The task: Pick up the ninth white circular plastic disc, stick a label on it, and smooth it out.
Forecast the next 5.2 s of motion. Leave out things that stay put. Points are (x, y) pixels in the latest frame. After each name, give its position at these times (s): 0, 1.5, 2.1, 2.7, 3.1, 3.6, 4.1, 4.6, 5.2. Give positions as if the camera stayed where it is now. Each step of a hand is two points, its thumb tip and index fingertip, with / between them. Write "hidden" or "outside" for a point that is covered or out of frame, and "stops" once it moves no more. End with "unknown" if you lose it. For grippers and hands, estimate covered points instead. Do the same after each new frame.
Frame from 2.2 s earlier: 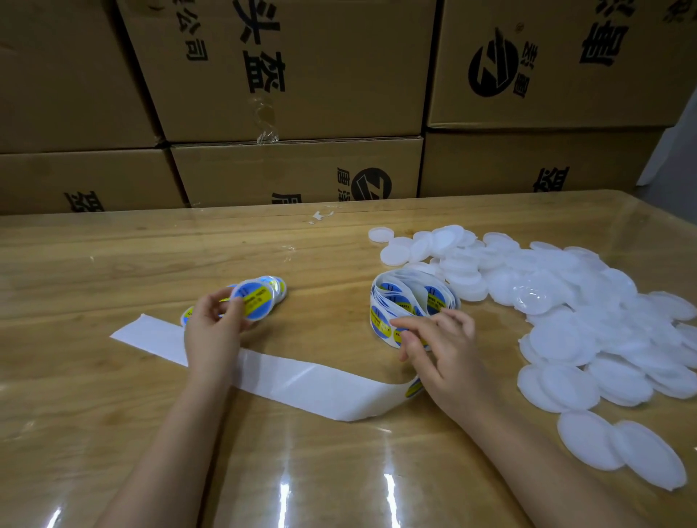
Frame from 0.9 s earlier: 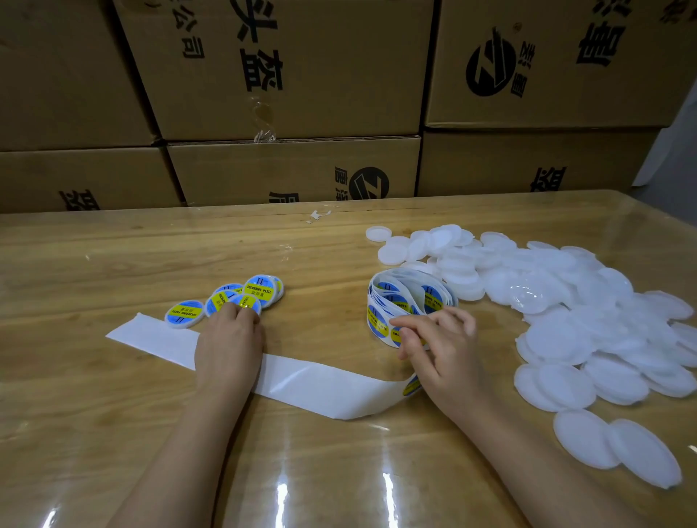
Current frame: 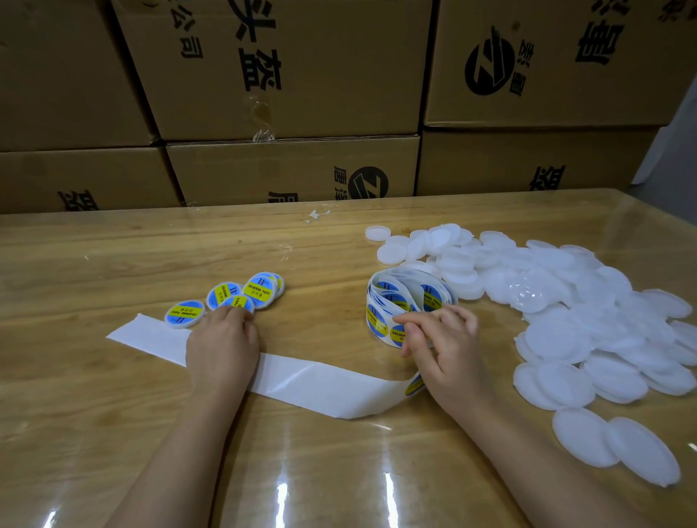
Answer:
roll of labels with backing strip: (408, 305) (411, 310) (428, 306) stops
white plastic disc: hidden hidden hidden hidden (388, 338) (349, 310) (336, 306) (359, 308) (372, 332)
left hand: (241, 322)/(243, 320) (363, 346)/(382, 346) (363, 339)/(375, 337) (357, 336)/(365, 329) (358, 324)/(372, 331) (332, 312)/(346, 330) (334, 320)/(334, 310) (347, 322)/(352, 328) (362, 336)/(357, 349)
right hand: (413, 320)/(395, 320) (454, 336)/(435, 311) (477, 307)/(465, 286) (510, 321)/(510, 288) (379, 345)/(378, 310) (411, 331)/(398, 319) (393, 340)/(385, 325) (395, 345)/(380, 342) (386, 353)/(374, 345)

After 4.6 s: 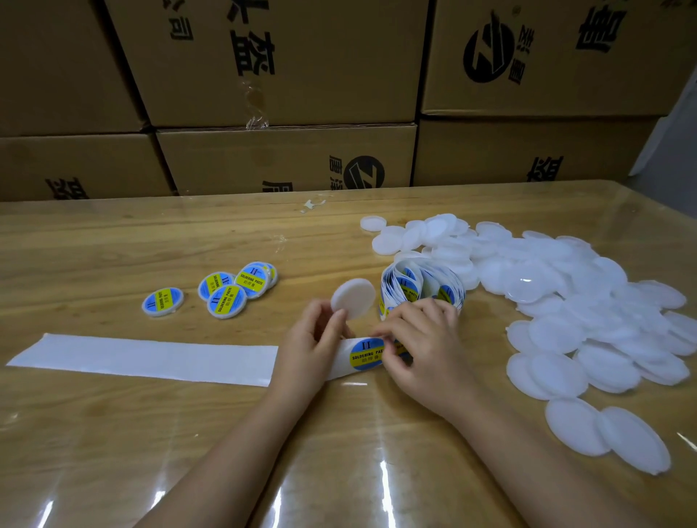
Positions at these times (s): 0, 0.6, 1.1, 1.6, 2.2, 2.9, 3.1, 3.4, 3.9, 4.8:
white plastic disc: (353, 298) (366, 322) (364, 321) (357, 315) (339, 302) (374, 314) (374, 314) (374, 315) (374, 315) (381, 318)
round blue and yellow label: (368, 354) (368, 355) (366, 360) (385, 344) (382, 306) (377, 319) (376, 318) (377, 319) (378, 319) (383, 319)
left hand: (341, 312)/(345, 319) (356, 326)/(350, 339) (354, 327)/(347, 341) (349, 323)/(341, 342) (329, 305)/(335, 299) (362, 328)/(367, 313) (363, 329)/(368, 315) (363, 330)/(368, 315) (363, 330)/(368, 315) (376, 337)/(379, 330)
right hand: (389, 335)/(373, 332) (379, 343)/(367, 335) (378, 342)/(365, 344) (392, 321)/(383, 320) (401, 311)/(400, 307) (394, 311)/(394, 314) (392, 311)/(394, 315) (392, 314)/(394, 316) (395, 311)/(395, 315) (395, 314)/(399, 317)

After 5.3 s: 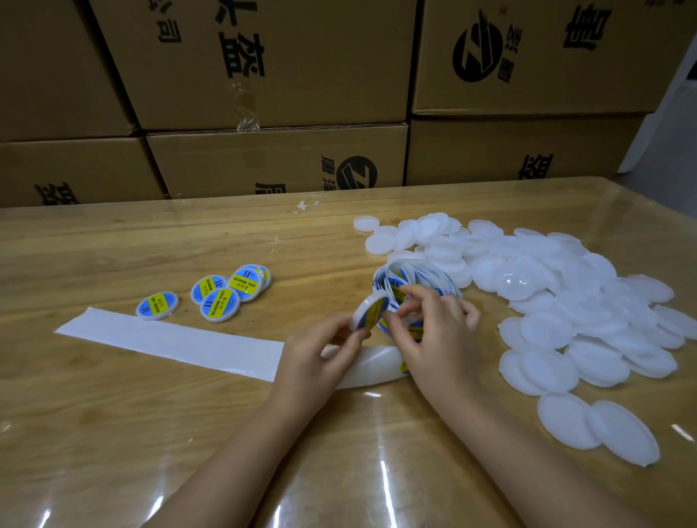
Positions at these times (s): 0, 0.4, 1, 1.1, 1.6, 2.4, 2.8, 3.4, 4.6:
white plastic disc: (370, 312) (357, 308) (349, 306) (353, 311) (352, 315) (342, 306) (345, 311) (355, 324) (358, 325)
round blue and yellow label: (372, 314) (357, 308) (349, 306) (353, 311) (352, 315) (342, 306) (345, 311) (355, 324) (358, 325)
left hand: (365, 330)/(365, 323) (344, 315)/(357, 313) (337, 309)/(343, 322) (339, 306)/(345, 321) (337, 301)/(360, 310) (318, 300)/(342, 308) (319, 301)/(348, 304) (332, 309)/(360, 317) (335, 308)/(357, 326)
right hand: (385, 311)/(399, 293) (383, 312)/(370, 288) (363, 325)/(342, 310) (361, 325)/(340, 308) (373, 314)/(364, 294) (349, 337)/(332, 314) (375, 312)/(362, 294) (356, 326)/(350, 296) (354, 331)/(345, 305)

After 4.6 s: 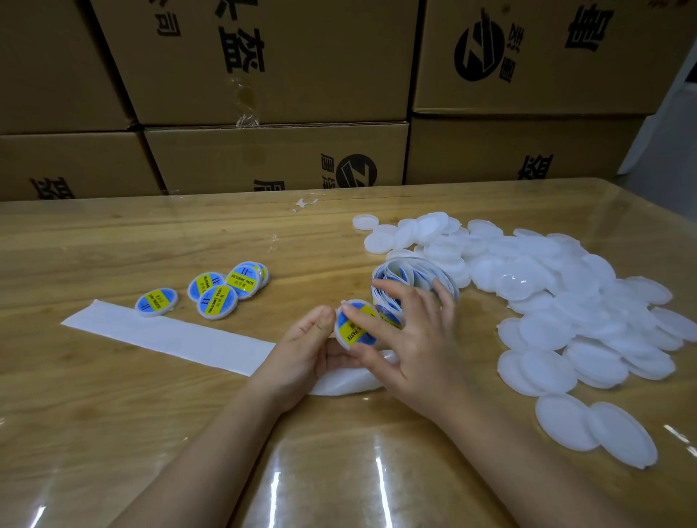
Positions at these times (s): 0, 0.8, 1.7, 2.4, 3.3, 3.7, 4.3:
white plastic disc: (357, 324) (351, 316) (360, 328) (353, 319) (365, 333) (366, 328) (234, 299)
round blue and yellow label: (357, 324) (351, 316) (360, 328) (353, 319) (365, 333) (366, 328) (234, 299)
left hand: (334, 306)/(356, 325) (329, 303)/(352, 319) (337, 309)/(360, 323) (331, 307)/(359, 311) (349, 319)/(360, 336) (360, 342)/(363, 327) (232, 303)/(219, 301)
right hand: (353, 330)/(344, 304) (346, 338)/(337, 323) (357, 326)/(351, 307) (364, 324)/(357, 304) (378, 310)/(373, 301) (379, 313)/(371, 297) (391, 311)/(379, 308)

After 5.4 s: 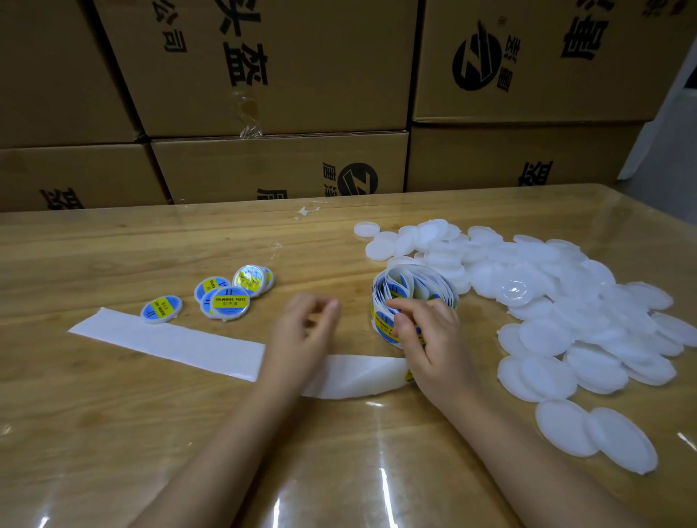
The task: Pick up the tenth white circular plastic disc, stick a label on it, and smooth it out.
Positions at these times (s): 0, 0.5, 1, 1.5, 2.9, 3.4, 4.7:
white plastic disc: hidden hidden hidden hidden (377, 325) (372, 321) (351, 310)
white plastic disc: hidden hidden hidden hidden (386, 327) (386, 326) (461, 318)
round blue and yellow label: hidden (406, 354) (396, 343) (384, 360) (381, 358) (381, 358) (366, 363)
left hand: (338, 303)/(342, 310) (386, 359)/(382, 355) (354, 342)/(371, 338) (369, 343)/(333, 359) (365, 335)/(362, 318) (353, 329)/(356, 326) (342, 320)/(343, 329)
right hand: (402, 310)/(384, 300) (470, 293)/(467, 278) (503, 325)/(496, 310) (495, 320)/(484, 305) (397, 308)/(397, 300) (398, 304)/(392, 288) (377, 348)/(374, 343)

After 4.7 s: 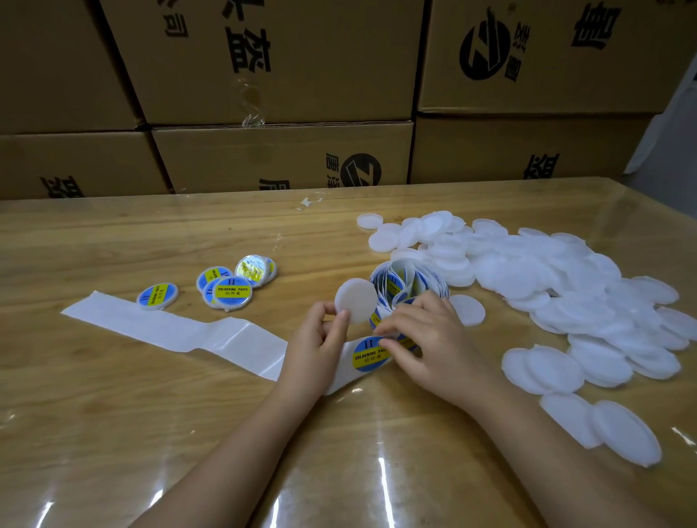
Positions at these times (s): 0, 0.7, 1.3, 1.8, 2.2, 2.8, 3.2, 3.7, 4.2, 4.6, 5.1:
white plastic disc: (355, 300) (372, 306) (369, 302) (363, 299) (373, 309) (375, 310) (376, 311) (380, 315) (367, 307) (389, 332) (391, 338)
round blue and yellow label: (370, 354) (362, 370) (353, 377) (373, 306) (388, 300) (380, 311) (379, 312) (383, 316) (368, 306) (390, 332) (391, 337)
left hand: (345, 311)/(347, 320) (360, 322)/(361, 325) (359, 324)/(361, 327) (352, 316)/(356, 325) (362, 323)/(372, 321) (364, 321)/(375, 319) (366, 324)/(375, 321) (369, 333)/(376, 334) (352, 313)/(366, 315) (373, 337)/(379, 345) (372, 337)/(378, 348)
right hand: (381, 340)/(379, 334) (364, 353)/(360, 346) (351, 352)/(342, 353) (392, 305)/(386, 303) (403, 294)/(404, 281) (390, 303)/(391, 298) (388, 305)/(393, 295) (389, 306)/(400, 287) (375, 318)/(383, 286) (374, 314)/(393, 277) (375, 315)/(395, 280)

